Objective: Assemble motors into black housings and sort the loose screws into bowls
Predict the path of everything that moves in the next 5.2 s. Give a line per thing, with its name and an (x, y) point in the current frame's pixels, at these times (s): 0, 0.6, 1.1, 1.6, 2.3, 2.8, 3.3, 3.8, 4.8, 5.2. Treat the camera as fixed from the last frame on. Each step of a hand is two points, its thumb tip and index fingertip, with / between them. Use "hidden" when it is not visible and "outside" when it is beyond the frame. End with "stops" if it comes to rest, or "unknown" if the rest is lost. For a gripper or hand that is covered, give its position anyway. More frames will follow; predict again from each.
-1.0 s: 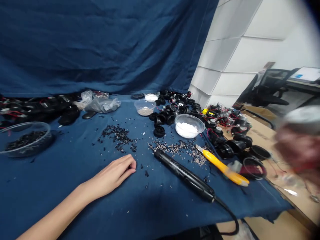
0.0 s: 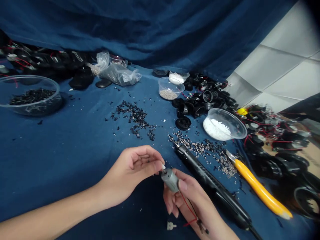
grey motor with red and black wires: (170, 180) (168, 180) (164, 184) (164, 184) (161, 186) (158, 184) (161, 181) (167, 185) (165, 187) (162, 184)
small white plastic gear: (163, 167) (163, 168) (156, 177) (152, 180) (150, 184) hidden hidden hidden hidden hidden
left hand: (166, 165)/(163, 166) (163, 167)/(162, 171) (155, 177)/(156, 180) (151, 181)/(149, 184) (148, 184)/(146, 187) (148, 182)/(150, 188) (151, 183)/(148, 191) (156, 185)/(154, 195) (154, 189)/(149, 202) (155, 188)/(149, 200)
right hand: (177, 177)/(165, 188) (167, 183)/(163, 191) (162, 186)/(165, 197) (162, 182)/(164, 198) (156, 188)/(160, 194) (156, 184)/(161, 192) unknown

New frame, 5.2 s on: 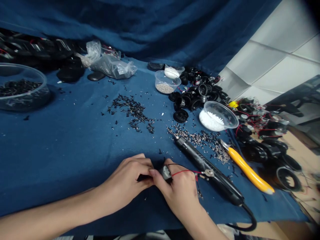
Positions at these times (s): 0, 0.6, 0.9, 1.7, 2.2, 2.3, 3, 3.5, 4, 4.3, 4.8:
grey motor with red and black wires: (165, 173) (161, 171) (160, 173) (160, 174) (160, 172) (161, 172) (159, 172) (157, 161) (158, 162) (156, 165) (155, 165)
left hand: (158, 178)/(153, 188) (153, 174)/(151, 182) (153, 176)/(147, 183) (150, 175)/(144, 183) (149, 174)/(144, 182) (150, 172)/(143, 180) (147, 156)/(156, 153) (150, 196)/(156, 162) (148, 182)/(157, 157) (146, 182)/(152, 158) (146, 179)/(152, 157)
right hand: (153, 168)/(165, 181) (148, 170)/(160, 177) (150, 172)/(162, 180) (148, 172)/(163, 180) (147, 170)/(161, 177) (147, 170)/(161, 177) (147, 170)/(160, 175) (152, 174)/(156, 165) (155, 174)/(157, 168) (150, 173)/(155, 165) (152, 177)/(155, 157)

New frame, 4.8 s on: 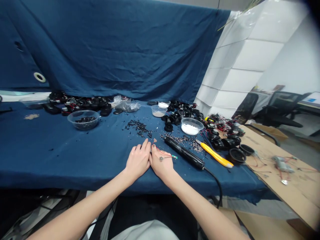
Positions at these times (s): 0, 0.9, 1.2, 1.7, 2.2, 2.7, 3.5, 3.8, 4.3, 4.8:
grey motor with red and black wires: (152, 147) (151, 149) (151, 149) (161, 148) (173, 166) (177, 164) (161, 158) stops
small white plastic gear: hidden hidden hidden (154, 154) (160, 160) (169, 169) hidden hidden hidden hidden
left hand: (147, 154)/(150, 143) (146, 153)/(147, 143) (146, 153)/(148, 145) (153, 159)/(154, 145) (161, 171)/(165, 170) (166, 173)/(171, 167) (156, 165)/(159, 151) (156, 165)/(159, 152) (159, 179)/(159, 152) (159, 178)/(159, 153)
right hand: (151, 153)/(152, 145) (150, 152)/(152, 145) (150, 154)/(152, 146) (155, 147)/(157, 153) (165, 163)/(169, 172) (182, 153)/(170, 165) (157, 158)/(158, 159) (158, 161)/(155, 158) (156, 160)/(159, 157) (157, 161)/(158, 156)

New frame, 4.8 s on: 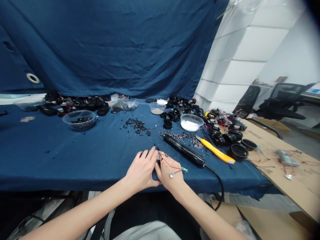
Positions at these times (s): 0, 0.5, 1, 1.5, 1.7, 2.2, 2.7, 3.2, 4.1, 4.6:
grey motor with red and black wires: (159, 157) (156, 161) (157, 160) (157, 159) (156, 161) (157, 161) (157, 158) (157, 157) (159, 159) (173, 157)
left hand: (158, 178)/(157, 152) (157, 176)/(156, 153) (157, 173)/(158, 152) (157, 174)/(157, 154) (154, 172)/(157, 153) (154, 171)/(157, 154) (159, 175)/(156, 154) (158, 173)/(155, 153) (161, 174)/(157, 156) (162, 167)/(161, 163)
right hand: (156, 160)/(157, 155) (157, 164)/(157, 163) (157, 164)/(158, 152) (156, 164)/(157, 155) (156, 167)/(157, 152) (156, 168)/(157, 154) (157, 163)/(157, 151) (156, 162)/(156, 160) (158, 164)/(157, 158) (174, 155)/(167, 156)

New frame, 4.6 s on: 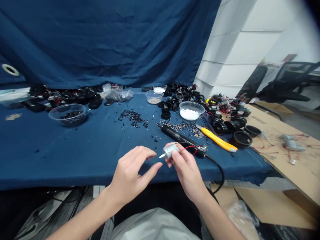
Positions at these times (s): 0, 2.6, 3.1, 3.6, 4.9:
grey motor with red and black wires: (171, 151) hidden hidden (203, 126) (182, 116)
small white plastic gear: (162, 156) hidden hidden (192, 124) hidden
round black housing: (166, 115) (166, 115) (167, 112) (163, 108) (172, 118)

